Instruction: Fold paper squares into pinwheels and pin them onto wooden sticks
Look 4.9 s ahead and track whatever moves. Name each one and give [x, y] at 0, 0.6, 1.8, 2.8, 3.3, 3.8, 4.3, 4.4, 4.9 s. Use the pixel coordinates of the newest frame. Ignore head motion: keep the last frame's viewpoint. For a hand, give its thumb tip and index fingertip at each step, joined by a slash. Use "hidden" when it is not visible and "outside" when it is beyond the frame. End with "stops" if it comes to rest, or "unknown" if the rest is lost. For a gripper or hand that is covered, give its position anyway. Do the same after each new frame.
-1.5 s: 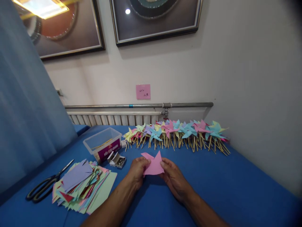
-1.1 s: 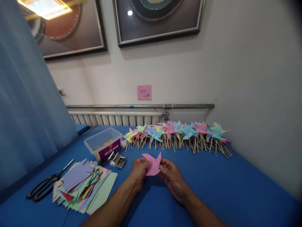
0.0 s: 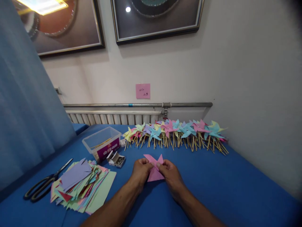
pink paper pinwheel: [155, 168] [156, 168] [157, 169] [156, 168] [155, 168] [151, 163] [152, 161] stops
left hand: [155, 163]/[149, 166] [156, 164]/[150, 167] [159, 162]/[152, 167] [157, 162]/[151, 166] [156, 165]/[152, 165] [149, 159]/[145, 160] [153, 162]/[148, 164] [153, 161]/[148, 164] [155, 162]/[151, 164]
right hand: [155, 162]/[158, 166] [159, 160]/[161, 169] [158, 161]/[157, 165] [156, 162]/[156, 166] [156, 163]/[157, 167] [155, 175]/[154, 158] [156, 164]/[156, 169] [156, 163]/[157, 168] [156, 165]/[157, 171]

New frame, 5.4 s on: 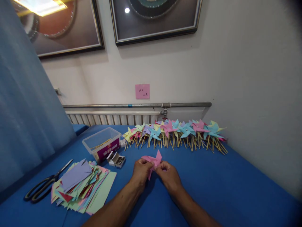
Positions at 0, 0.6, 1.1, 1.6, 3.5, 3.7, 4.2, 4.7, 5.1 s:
left hand: [155, 163]/[150, 165] [159, 165]/[156, 166] [158, 165]/[153, 167] [157, 165]/[154, 167] [106, 132]/[106, 134] [130, 141]/[131, 143] [133, 163]/[133, 165] [119, 159]/[120, 160] [119, 158]/[119, 160]
right hand: [156, 166]/[159, 172] [156, 163]/[156, 165] [156, 165]/[156, 166] [156, 164]/[156, 165] stops

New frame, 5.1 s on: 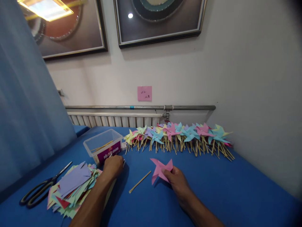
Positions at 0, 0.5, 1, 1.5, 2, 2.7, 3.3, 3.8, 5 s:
left hand: [119, 162]/[120, 163] [133, 165]/[133, 166] [137, 173]/[140, 177] [134, 172]/[135, 174] [153, 168]/[154, 171] [155, 171]/[156, 174] [154, 171]/[154, 174] stops

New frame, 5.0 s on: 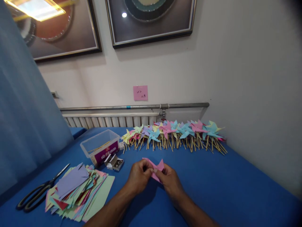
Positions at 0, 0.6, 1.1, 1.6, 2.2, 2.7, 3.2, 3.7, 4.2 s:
pink paper pinwheel: [155, 169] [156, 170] [156, 169] [156, 167] [161, 163] [160, 163] [158, 165] stops
wooden stick: [138, 178] [138, 178] [138, 178] [138, 178] [143, 170] [143, 165] hidden hidden hidden
left hand: [151, 169]/[150, 172] [151, 169]/[150, 170] [153, 168]/[151, 166] [145, 161]/[144, 162] [141, 171]/[141, 174] [142, 165]/[144, 168] [148, 169]/[148, 172] stops

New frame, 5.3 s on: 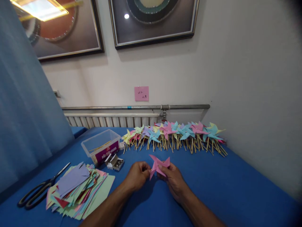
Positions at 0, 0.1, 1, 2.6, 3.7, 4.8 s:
pink paper pinwheel: [159, 166] [159, 166] [159, 166] [160, 165] [164, 162] [165, 151]
wooden stick: hidden hidden hidden hidden [156, 172] [159, 163]
left hand: [150, 172]/[149, 174] [150, 171]/[149, 174] [150, 172]/[150, 174] [150, 172]/[151, 175] [153, 175]/[153, 177] [157, 173]/[154, 176]

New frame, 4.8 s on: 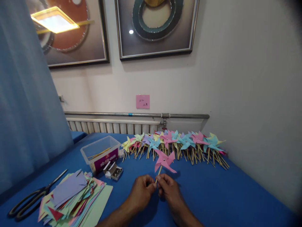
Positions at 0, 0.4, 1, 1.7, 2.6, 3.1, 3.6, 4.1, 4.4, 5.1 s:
pink paper pinwheel: [165, 161] [167, 161] [167, 162] [166, 161] [149, 138] stops
wooden stick: [159, 173] [160, 174] [159, 175] [159, 176] [144, 150] [145, 151] [145, 150] hidden hidden hidden
small metal thumbtack: [165, 160] [167, 160] [167, 160] [166, 159] [149, 138] [149, 138] [148, 139] [148, 140] hidden hidden
left hand: [156, 184]/[153, 188] [153, 185]/[153, 188] [152, 186]/[153, 191] [152, 185]/[153, 191] [144, 155]/[144, 158] [146, 156]/[145, 160] [145, 156]/[144, 159] [147, 164]/[147, 166] [121, 193]/[123, 199] [70, 192]/[70, 192]
right hand: [156, 173]/[158, 183] [156, 173]/[159, 183] [156, 173]/[159, 183] [156, 173]/[158, 182] [152, 178]/[152, 182] stops

